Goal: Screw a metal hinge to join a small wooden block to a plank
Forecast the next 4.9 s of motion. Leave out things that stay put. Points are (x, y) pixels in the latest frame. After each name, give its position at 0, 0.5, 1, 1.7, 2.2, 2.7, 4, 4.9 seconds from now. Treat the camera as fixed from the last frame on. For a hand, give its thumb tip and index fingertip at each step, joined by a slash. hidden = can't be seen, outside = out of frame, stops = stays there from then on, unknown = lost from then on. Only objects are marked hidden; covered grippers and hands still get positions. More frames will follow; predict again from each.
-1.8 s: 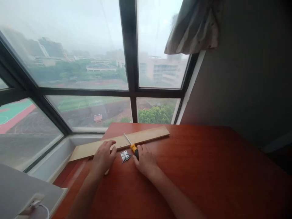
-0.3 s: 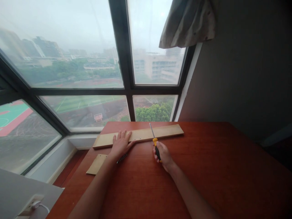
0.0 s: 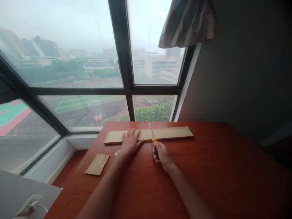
small wooden block: (98, 164) (98, 164) (98, 164) (98, 164) (98, 164) (101, 164) (105, 156) (146, 154)
silver metal hinge: (117, 153) (117, 153) (117, 153) (117, 153) (117, 153) (117, 153) (117, 153) (153, 154)

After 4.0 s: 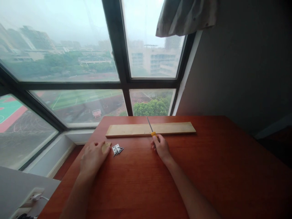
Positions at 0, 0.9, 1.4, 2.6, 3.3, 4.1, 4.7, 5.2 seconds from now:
long wooden plank: (151, 129) (151, 129) (151, 129) (150, 130) (146, 132) stops
small wooden block: (101, 151) (142, 148) (143, 148) (138, 147) (138, 147) (138, 146) (133, 146) (129, 146)
silver metal hinge: (116, 149) (150, 148) stops
left hand: (108, 145)/(104, 143) (147, 143)/(144, 140) (149, 144)/(145, 138) (139, 130)/(136, 124) (134, 132)/(129, 124) (140, 154)/(143, 146) (141, 151)/(143, 145) (149, 149)/(152, 148)

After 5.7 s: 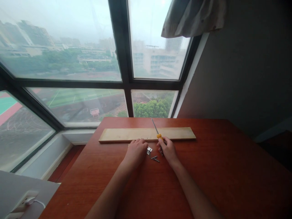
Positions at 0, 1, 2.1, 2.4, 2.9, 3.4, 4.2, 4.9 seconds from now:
silver metal hinge: (149, 150) (149, 150) (149, 149) (148, 147) (145, 139) stops
left hand: (145, 148)/(146, 150) (148, 149)/(149, 150) (146, 150)/(149, 151) (146, 147)/(146, 149) (142, 140)/(143, 142) (142, 141)/(143, 142) (146, 141)/(146, 141) (145, 140)/(145, 141)

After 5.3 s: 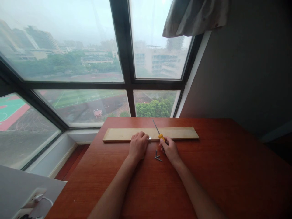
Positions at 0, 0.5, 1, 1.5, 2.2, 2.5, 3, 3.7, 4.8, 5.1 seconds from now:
metal screw: (156, 153) (156, 153) (156, 153) (156, 153) (157, 154) (155, 151) (151, 145) (145, 137) stops
left hand: (147, 140)/(148, 140) (141, 149)/(139, 144) (141, 157)/(140, 148) (145, 159)/(146, 149) (155, 151)/(156, 153) (153, 150)/(155, 151) (151, 148)/(153, 151) (142, 135)/(146, 135) (158, 156)/(159, 157) (158, 155)/(160, 155)

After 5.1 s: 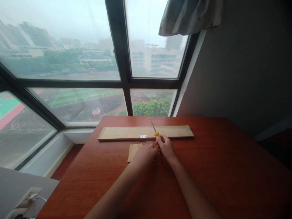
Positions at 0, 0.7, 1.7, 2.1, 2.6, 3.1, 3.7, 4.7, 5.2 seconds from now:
yellow and black screwdriver: (157, 135) (157, 134) (157, 135) (157, 135) (157, 135) (157, 136) (158, 135) (157, 122) (151, 130)
small wooden block: (134, 152) (134, 152) (134, 152) (134, 152) (134, 152) (134, 152) (136, 155) (137, 157) (137, 157)
left hand: (153, 154)/(155, 154) (143, 134)/(146, 133) (141, 133)/(144, 131) (142, 135)/(143, 132) (144, 137)/(146, 135) (141, 141)/(140, 130) (141, 142)/(141, 133) stops

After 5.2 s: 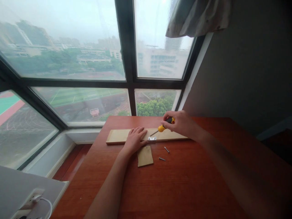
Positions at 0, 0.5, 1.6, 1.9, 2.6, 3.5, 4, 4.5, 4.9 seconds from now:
yellow and black screwdriver: (162, 128) (166, 128) (168, 130) (168, 129) (167, 129) (160, 127) (159, 125) stops
right hand: (162, 122)/(164, 123) (168, 122)/(170, 122) (170, 125)/(172, 125) (170, 123)/(172, 124) (169, 123)/(171, 124) (157, 122)/(159, 120) (157, 117)/(157, 112) stops

